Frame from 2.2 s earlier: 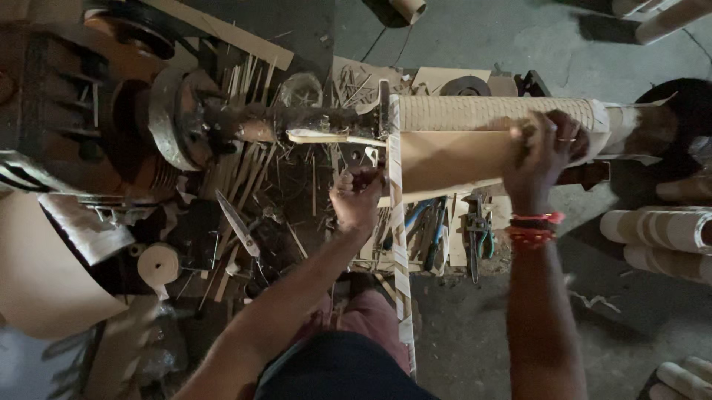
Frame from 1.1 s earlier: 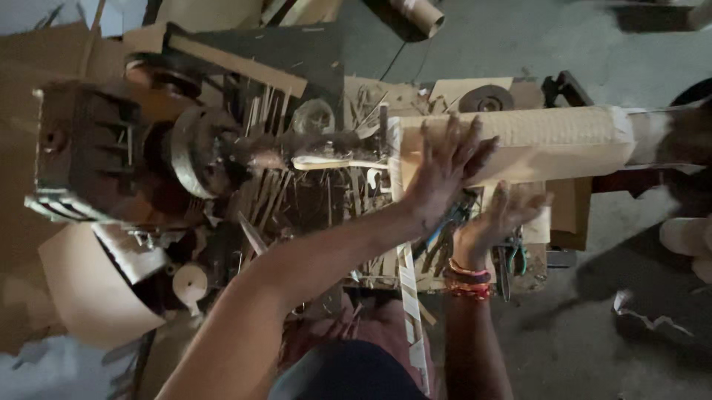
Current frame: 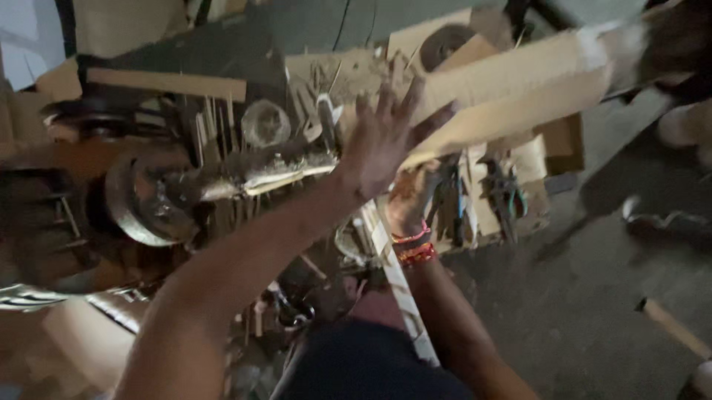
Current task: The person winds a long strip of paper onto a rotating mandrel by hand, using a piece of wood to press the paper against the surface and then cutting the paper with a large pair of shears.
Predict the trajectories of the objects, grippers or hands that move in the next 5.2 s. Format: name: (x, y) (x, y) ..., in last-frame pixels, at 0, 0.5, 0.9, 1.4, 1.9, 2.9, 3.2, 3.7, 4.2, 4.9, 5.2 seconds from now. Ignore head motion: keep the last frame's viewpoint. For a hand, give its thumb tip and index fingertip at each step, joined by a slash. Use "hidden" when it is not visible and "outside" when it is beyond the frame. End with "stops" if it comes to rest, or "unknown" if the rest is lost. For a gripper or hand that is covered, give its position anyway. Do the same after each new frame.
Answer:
tan paper sheet: (506, 116) (456, 64) (445, 50) (444, 50) (465, 102) (449, 118) (433, 124) (430, 121) (445, 116) (439, 110) (428, 121)
left hand: (405, 163)/(450, 110) (391, 169)/(447, 109) (388, 47)/outside (355, 30)/(355, 15) (367, 112)/(372, 112) (371, 180)/(366, 183) (349, 165)/(339, 168) (348, 174)/(340, 175) (350, 141)/(350, 144) (377, 132)/(369, 132) (378, 123)/(365, 127)
right hand: (420, 164)/(442, 135) (416, 158)/(390, 126) (411, 160)/(396, 137) (410, 160)/(403, 142) (409, 156)/(413, 140) (481, 122)/(498, 105) (462, 132)/(460, 125) (457, 123)/(456, 132) (409, 148)/(496, 148) (454, 144)/(495, 134) (351, 178)/(422, 158)

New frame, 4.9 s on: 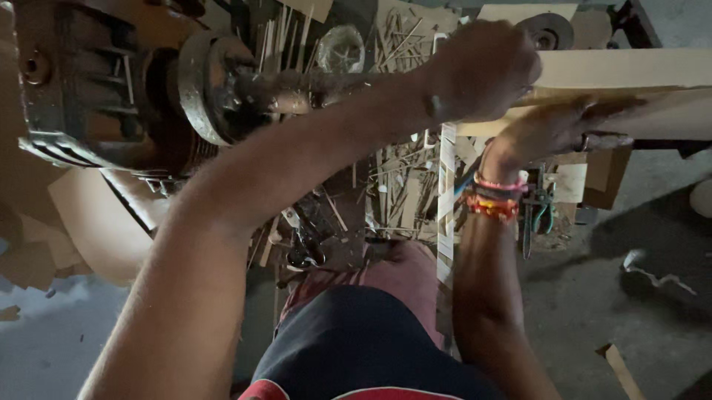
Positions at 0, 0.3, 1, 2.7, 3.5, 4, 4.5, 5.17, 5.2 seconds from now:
tan paper sheet: (595, 78) (590, 86) (593, 93) (596, 82) (596, 93) (595, 99) (601, 87) (610, 94) (612, 99)
long white tape-wrapped strip: (446, 194) (446, 194) (446, 194) (446, 194) (446, 194) (446, 194) (445, 241) (448, 243) (450, 237)
left hand: (516, 84)/(506, 82) (521, 75)/(503, 75) (493, 107)/(489, 104) (478, 128)/(474, 118) unknown
right hand: (591, 122)/(632, 124) (462, 129)/(566, 126) (448, 136)/(522, 125) (598, 111)/(660, 96) unknown

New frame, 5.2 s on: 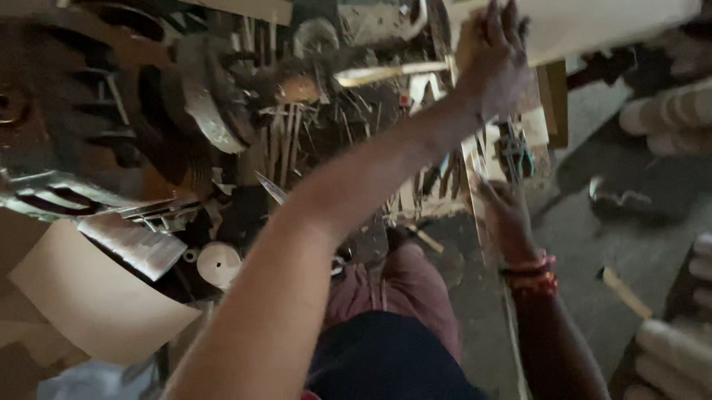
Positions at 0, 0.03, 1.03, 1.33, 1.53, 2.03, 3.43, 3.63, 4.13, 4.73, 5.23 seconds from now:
tan paper sheet: (573, 22) (576, 26) (477, 61) (496, 59) (512, 46) outside (504, 143) (473, 176) (496, 169) (550, 94) (559, 82)
long white tape-wrapped strip: (476, 189) (477, 183) (465, 168) (447, 183) stops
left hand: (498, 55)/(510, 21) (492, 57)/(501, 27) (439, 69)/(431, 54) (450, 86)/(446, 46) (439, 83)/(438, 55) outside (450, 172)/(449, 168) (458, 179)/(456, 174) (433, 171)/(440, 161) (428, 156)/(428, 158) (432, 146)/(433, 139)
right hand: (479, 176)/(473, 189) (480, 177)/(470, 185) (492, 168)/(462, 172) (489, 158)/(456, 163) (484, 157)/(470, 148) (449, 87)/(446, 82) (516, 149)/(548, 124) (497, 142)/(499, 138) (501, 108)/(505, 107) (480, 63)/(475, 31) (446, 81)/(472, 25)

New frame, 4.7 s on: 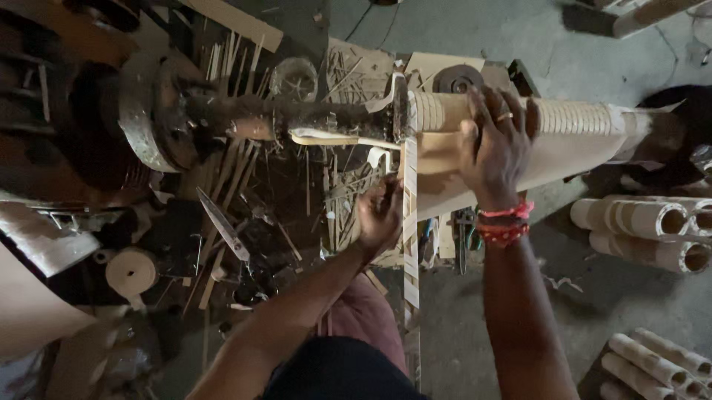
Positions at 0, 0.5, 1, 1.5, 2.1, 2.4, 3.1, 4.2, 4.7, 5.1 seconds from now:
tan paper sheet: (523, 161) (532, 154) (532, 139) (538, 129) (545, 147) (550, 144) (543, 142) (548, 73) (540, 66) (531, 71)
long white tape-wrapped strip: (411, 228) (411, 228) (419, 206) (421, 198) (425, 216) stops
left hand: (401, 188)/(401, 190) (407, 181)/(409, 174) (424, 188)/(425, 208) (428, 178)/(431, 197) (444, 141)/(444, 135) (452, 127)/(443, 132) (462, 131)/(461, 130) (477, 119)/(473, 126) (465, 129)/(458, 108) (490, 34)/outside
right hand: (470, 115)/(472, 86) (437, 122)/(471, 79) (439, 110)/(453, 79) (448, 97)/(456, 72) (480, 98)/(510, 68) (504, 97)/(536, 72) (478, 143)/(471, 132) (478, 139)/(458, 129) (462, 148)/(440, 138) (461, 160)/(462, 149)

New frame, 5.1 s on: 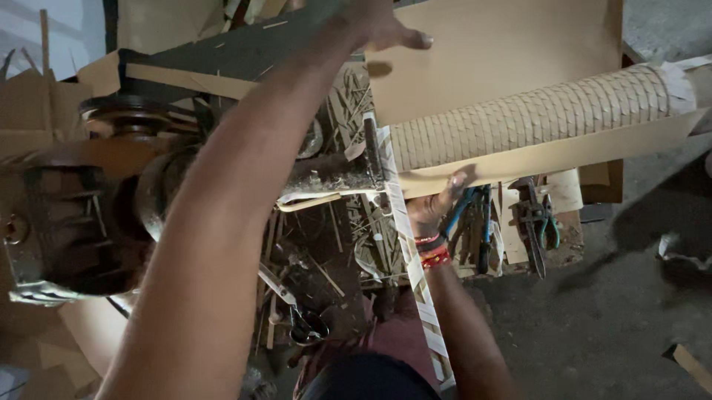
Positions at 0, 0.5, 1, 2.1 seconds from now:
tan paper sheet: (506, 61) (521, 151) (494, 141) (505, 140)
left hand: (428, 46)/(399, 2) (390, 174)/(387, 176) (348, 195)/(353, 190) (401, 221)/(381, 219)
right hand: (455, 180)/(457, 164) (446, 186)/(453, 168) (431, 181)/(446, 155) (435, 187)/(439, 156)

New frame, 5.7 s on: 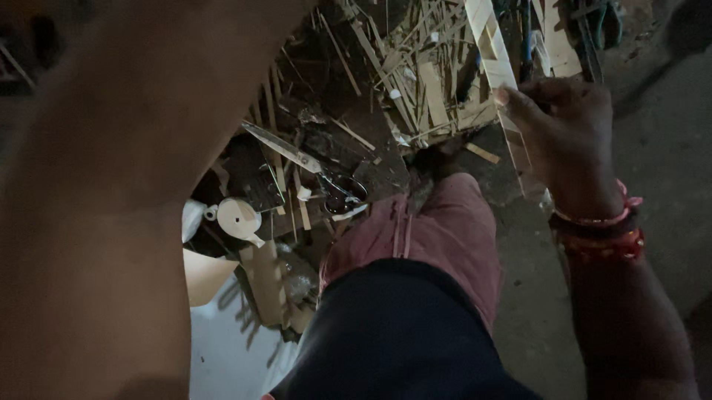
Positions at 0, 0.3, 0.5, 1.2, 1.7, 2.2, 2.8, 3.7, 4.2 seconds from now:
long white tape-wrapped strip: (498, 78) (494, 79) (491, 79) (492, 61) (483, 60) (485, 51) (492, 30) outside outside
right hand: (506, 92)/(507, 112) (497, 87)/(498, 94) (496, 84)/(496, 95) (500, 59)/(501, 76) (487, 63)/(491, 72) (483, 61)/(486, 71) (488, 52)/(492, 63) (482, 13)/(478, 26) outside/(466, 13)

